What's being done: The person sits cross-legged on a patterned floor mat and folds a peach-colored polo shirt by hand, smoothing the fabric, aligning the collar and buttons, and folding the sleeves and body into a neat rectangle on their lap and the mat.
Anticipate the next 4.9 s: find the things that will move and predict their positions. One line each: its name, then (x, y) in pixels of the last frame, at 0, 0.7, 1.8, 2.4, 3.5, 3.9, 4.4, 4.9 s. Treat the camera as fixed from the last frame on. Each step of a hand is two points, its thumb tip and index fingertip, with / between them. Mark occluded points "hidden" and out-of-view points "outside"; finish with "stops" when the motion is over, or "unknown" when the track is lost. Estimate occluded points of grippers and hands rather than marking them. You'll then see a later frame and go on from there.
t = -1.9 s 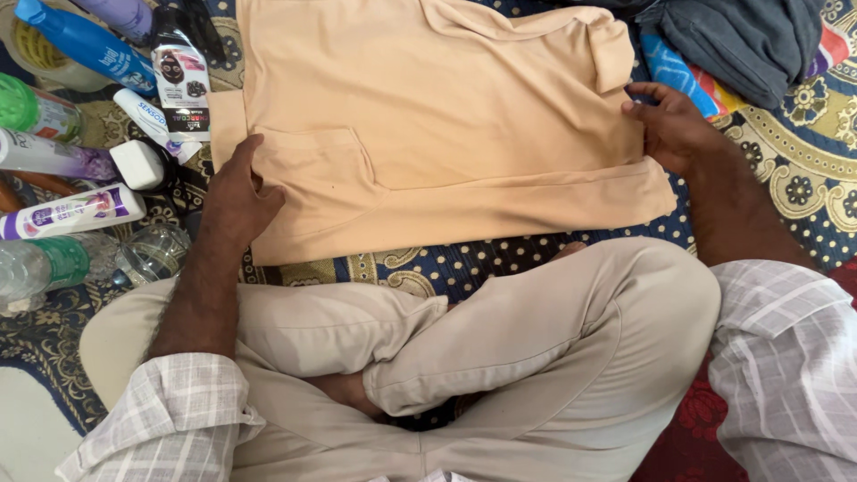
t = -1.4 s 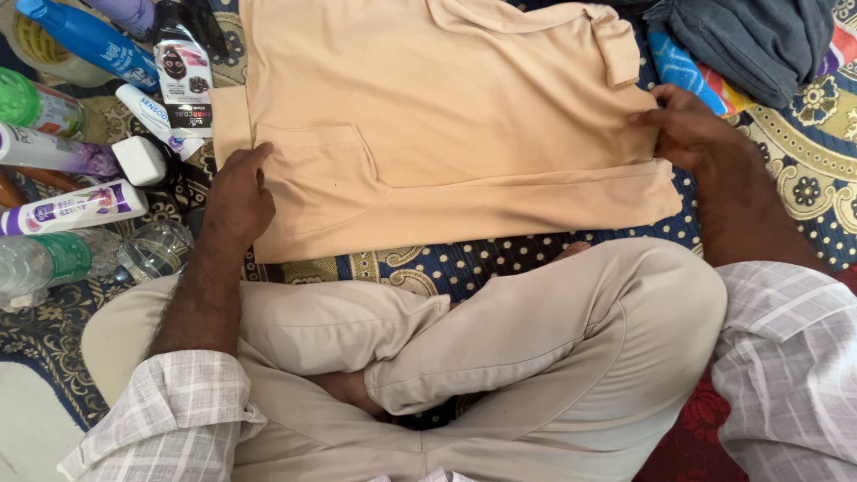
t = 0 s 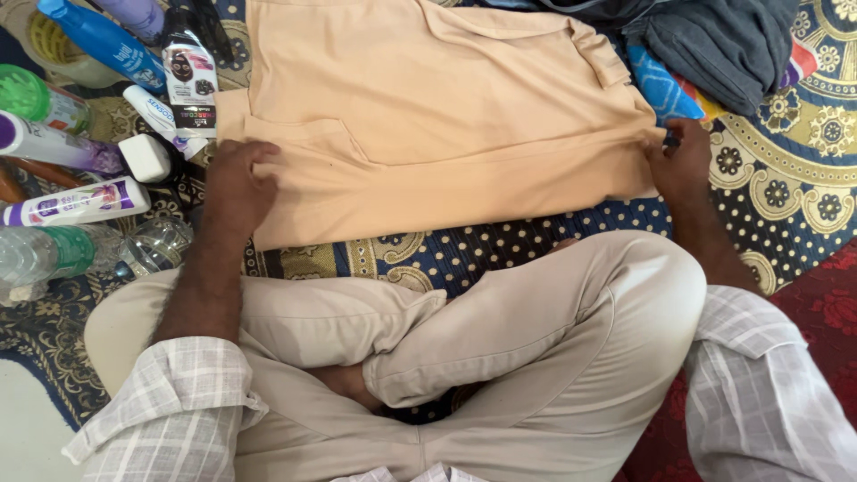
peach polo shirt: (435, 118) (437, 117) (412, 127) (397, 135) (400, 138) (403, 134) stops
left hand: (268, 177)/(273, 149) (264, 176)/(238, 137) (262, 180)/(245, 137) (273, 232)/(295, 238) (263, 224)/(229, 198) (242, 210)/(251, 188) (244, 218)/(240, 196) (250, 205)/(247, 179)
right hand: (648, 141)/(671, 127) (659, 182)/(668, 174) (394, 161)/(384, 136) (357, 213)/(331, 161) (350, 218)/(343, 209) (357, 221)/(344, 197) (360, 224)/(335, 206) (356, 210)/(350, 183)

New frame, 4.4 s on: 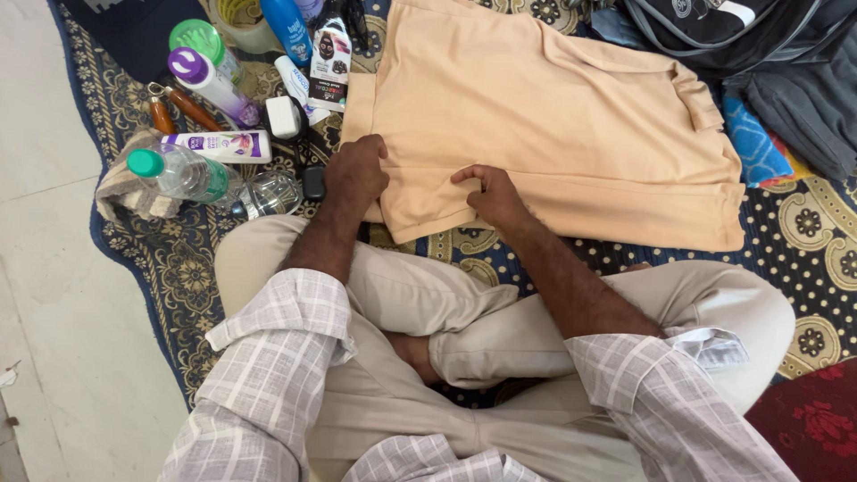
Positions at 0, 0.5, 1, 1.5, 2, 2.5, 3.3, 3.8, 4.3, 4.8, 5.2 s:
peach polo shirt: (536, 131) (539, 131) (545, 132) (551, 126) (559, 132) (563, 146) (567, 152) (590, 137) (587, 141) (590, 137) (587, 159)
left hand: (378, 175)/(380, 156) (384, 166)/(389, 143) (391, 161)/(400, 149) (416, 209)/(423, 187) (415, 224)/(422, 214) (428, 201)/(420, 189) (456, 27)/(447, 16) outside (427, 24)/(426, 14) (420, 14)/outside (427, 48)/(426, 31)
right hand: (473, 203)/(456, 182) (474, 189)/(473, 165) (472, 195)/(487, 161) (515, 234)/(511, 203) (538, 243)/(530, 228) (560, 233)/(543, 217) (767, 104)/(783, 58) outside (838, 37)/(832, 38) (834, 50)/outside (848, 90)/(845, 89)

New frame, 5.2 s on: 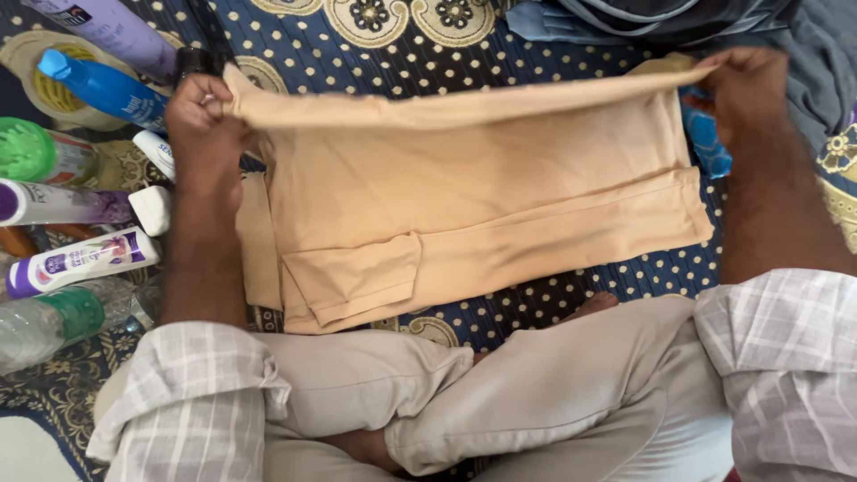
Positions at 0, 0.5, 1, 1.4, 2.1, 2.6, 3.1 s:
left hand: (249, 113)/(238, 98) (254, 172)/(260, 167) (254, 161)/(255, 134) (198, 134)/(198, 105) (274, 182)/(289, 160) (283, 241)/(302, 245) (253, 181)/(230, 155)
right hand: (700, 72)/(697, 73) (650, 101)/(660, 88) (666, 97)/(648, 66) (687, 63)/(690, 46) (670, 77)/(668, 63) (670, 80)/(663, 70) (646, 106)/(645, 88)

